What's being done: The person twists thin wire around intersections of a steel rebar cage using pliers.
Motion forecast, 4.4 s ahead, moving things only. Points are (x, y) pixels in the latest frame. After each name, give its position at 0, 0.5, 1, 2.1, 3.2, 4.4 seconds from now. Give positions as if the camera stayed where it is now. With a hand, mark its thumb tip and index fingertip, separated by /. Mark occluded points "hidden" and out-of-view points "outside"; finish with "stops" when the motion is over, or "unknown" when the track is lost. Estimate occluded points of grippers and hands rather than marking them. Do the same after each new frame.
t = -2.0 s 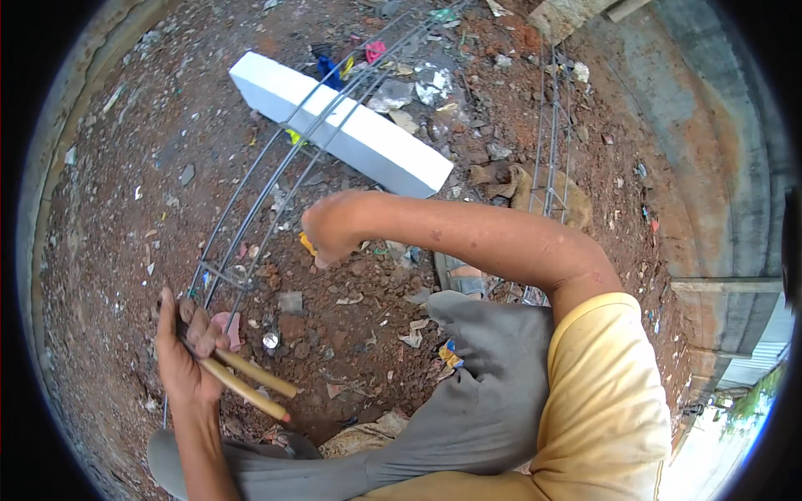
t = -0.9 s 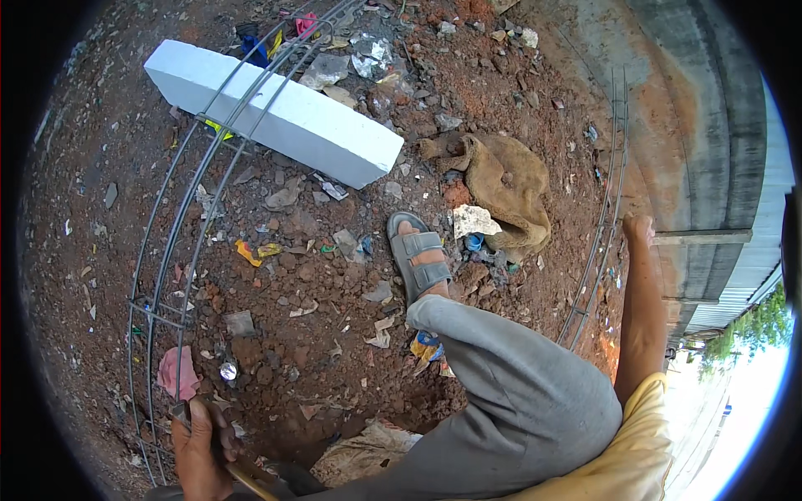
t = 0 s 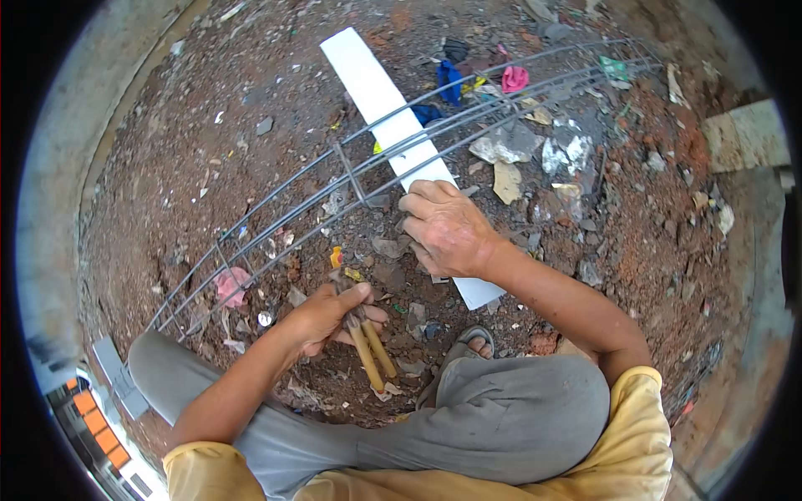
wooden-handled pliers: (361, 332) hidden hidden (388, 316) stops
thin piece of tie wire: hidden hidden hidden (398, 235) (397, 150) (339, 136)
left hand: (366, 282)/(373, 296) (388, 309)/(383, 313) (406, 278)/(399, 281) (312, 201)/(334, 220) (363, 199)/(351, 199) (355, 203)/(355, 190)
right hand: (415, 249)/(418, 234) (445, 277)/(440, 239) (441, 262)/(440, 239) (403, 234)/(406, 220) (415, 143)/(410, 142) (346, 159)/(341, 157)

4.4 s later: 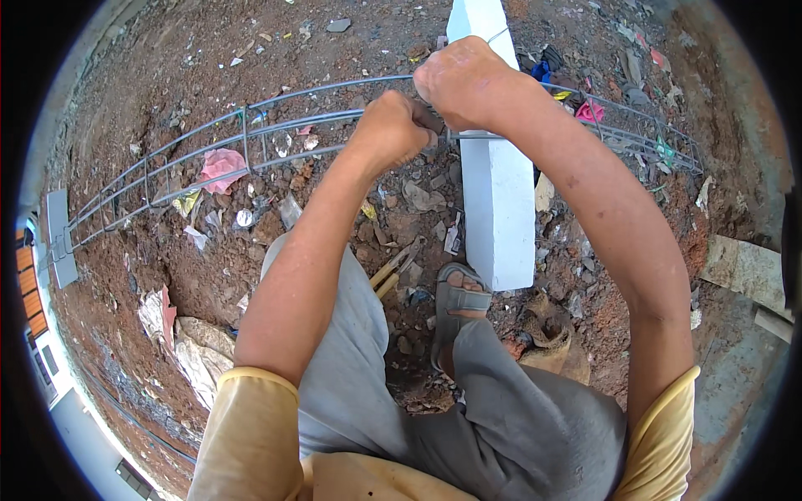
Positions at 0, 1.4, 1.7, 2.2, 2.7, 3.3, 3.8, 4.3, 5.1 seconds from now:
wooden-handled pliers: (391, 271) (391, 271) (391, 271) (391, 271) (391, 271) (391, 271) (391, 271) (391, 271) (419, 282)
thin piece of tie wire: (457, 69) (464, 140) (461, 135) (456, 110) (452, 116) (458, 156) (452, 163) (457, 162) (469, 156)
left hand: (427, 138)/(429, 127) (457, 125)/(443, 128) (458, 137)/(441, 134) (447, 132)/(435, 122) (447, 138)/(434, 131) (453, 145)/(449, 147) (465, 147)/(445, 148) (465, 148)/(448, 153) (480, 143)/(468, 147)
right hand: (451, 93)/(445, 89) (461, 150)/(476, 163) (470, 140)/(497, 144) (476, 108)/(469, 111) (468, 119)/(463, 120) (472, 181)/(473, 176) (446, 168)/(455, 167) (457, 162)/(452, 167) (414, 257)/(437, 258)

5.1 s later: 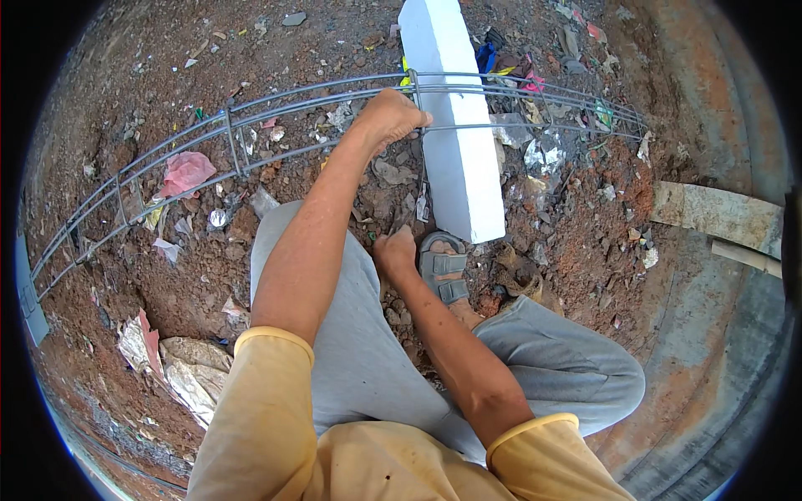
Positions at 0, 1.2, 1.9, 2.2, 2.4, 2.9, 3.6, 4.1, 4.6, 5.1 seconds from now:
wooden-handled pliers: (393, 250) (421, 190) (420, 188) (416, 189) (414, 189) (419, 193) (422, 201) (427, 193) (418, 193) (422, 198)
left hand: (431, 118)/(420, 123) (422, 115)/(411, 123) (420, 114)/(409, 123) (420, 108)/(402, 125) (419, 102)/(397, 126) (418, 100)/(399, 126) (423, 101)/(405, 123) stops
right hand: (378, 233)/(400, 230) (403, 201)/(410, 219) (414, 212)/(437, 187) (411, 203)/(432, 184) (403, 198)/(421, 195) (398, 191)/(406, 204) (407, 225)/(411, 221) (414, 197)/(428, 205) (409, 206)/(428, 204) (406, 213)/(427, 207)

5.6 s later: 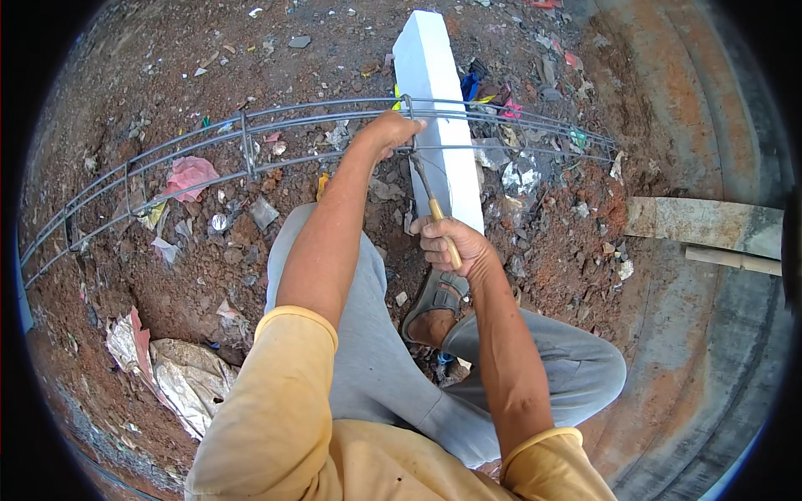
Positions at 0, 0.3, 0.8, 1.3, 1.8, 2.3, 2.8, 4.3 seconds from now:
wooden-handled pliers: (434, 207) (459, 186) (442, 212) (469, 214) (532, 222) (529, 228) stops
thin piece of tie wire: (414, 154) (416, 159) (407, 165) (448, 198) (490, 205) (527, 190) (543, 194) (504, 124)
left hand: (430, 119)/(411, 136) (423, 124)/(402, 142) (413, 148)/(396, 156) (450, 192)/(448, 196) (494, 194)/(489, 198) (530, 187)/(527, 196) (521, 138)/(499, 141) (506, 148)/(504, 144)
right hand: (433, 219)/(422, 224) (456, 196)/(465, 201) (454, 234)/(433, 237) (474, 246)/(463, 215) (528, 224)/(533, 204) (527, 193)/(523, 185) (547, 193)/(541, 190) (516, 128)/(513, 114)

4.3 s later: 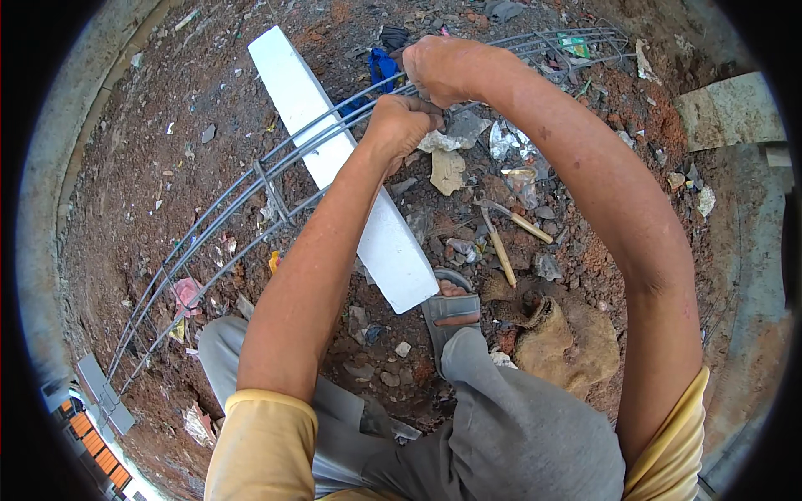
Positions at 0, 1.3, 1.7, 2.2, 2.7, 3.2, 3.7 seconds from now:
thin piece of tie wire: (420, 90) (454, 122) (439, 119) (444, 116) (448, 118) (435, 109) (441, 109)
left hand: (442, 121)/(441, 114) (449, 105)/(443, 109) (442, 106)/(434, 114) (451, 104)/(437, 113) stops
right hand: (439, 85)/(426, 69) (463, 124)/(462, 131) (441, 124)/(439, 122) (434, 114)/(445, 110) (446, 115)/(462, 123) (444, 104)/(435, 101) (447, 105)/(449, 104)

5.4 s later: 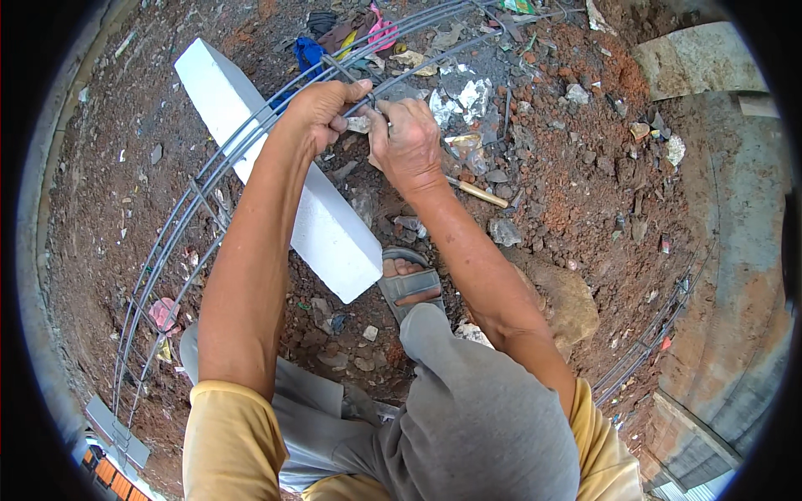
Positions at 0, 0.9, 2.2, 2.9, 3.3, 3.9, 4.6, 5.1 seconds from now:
wooden-handled pliers: (469, 193) (469, 193) (409, 174) (396, 149) (394, 148) (394, 172) (404, 168) (410, 177)
right hand: (375, 110)/(380, 101) (375, 100)/(371, 112) (394, 165)/(397, 170) (395, 147)/(414, 152) (389, 146)/(404, 148) (372, 188)/(381, 177) (387, 174)/(390, 183) (391, 191)/(402, 192)

